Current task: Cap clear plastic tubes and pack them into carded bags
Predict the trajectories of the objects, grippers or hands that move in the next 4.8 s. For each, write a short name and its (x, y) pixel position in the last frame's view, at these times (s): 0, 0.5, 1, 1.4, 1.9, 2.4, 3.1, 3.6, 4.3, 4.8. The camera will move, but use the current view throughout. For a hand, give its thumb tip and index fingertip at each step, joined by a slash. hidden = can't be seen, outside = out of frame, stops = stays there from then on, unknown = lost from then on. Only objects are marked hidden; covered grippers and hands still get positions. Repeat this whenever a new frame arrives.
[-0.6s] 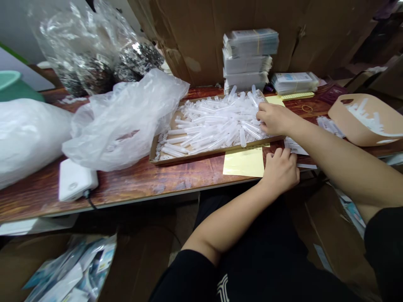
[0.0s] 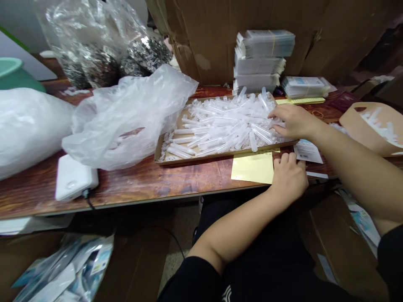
clear bag with printed card: (308, 153) (312, 145) (319, 145) (315, 144) (314, 143) (312, 140) (323, 151) (322, 150) (326, 152) (329, 153)
small bunch of clear plastic tubes: (276, 123) (328, 172) (318, 166) (311, 163) (310, 156) hidden hidden hidden hidden hidden
white adhesive backing strip: (317, 174) (317, 174) (317, 174) (317, 174) (317, 174) (317, 174) (319, 178) (310, 175) (390, 130) hidden
left hand: (305, 168)/(301, 167) (303, 165)/(303, 159) (299, 170)/(301, 160) (307, 171)/(302, 163) (298, 157)/(296, 160) (298, 152)/(299, 150) (300, 165)/(300, 156) (301, 168)/(295, 150) (309, 165)/(304, 158) (305, 173)/(312, 168)
right hand: (272, 126)/(266, 121) (327, 180)/(330, 172) (319, 175)/(312, 160) (316, 169)/(313, 152) (319, 160)/(310, 156) (313, 155)/(305, 153) (320, 167)/(319, 161) (307, 174)/(309, 175) outside/(398, 125) (386, 116)/(400, 137)

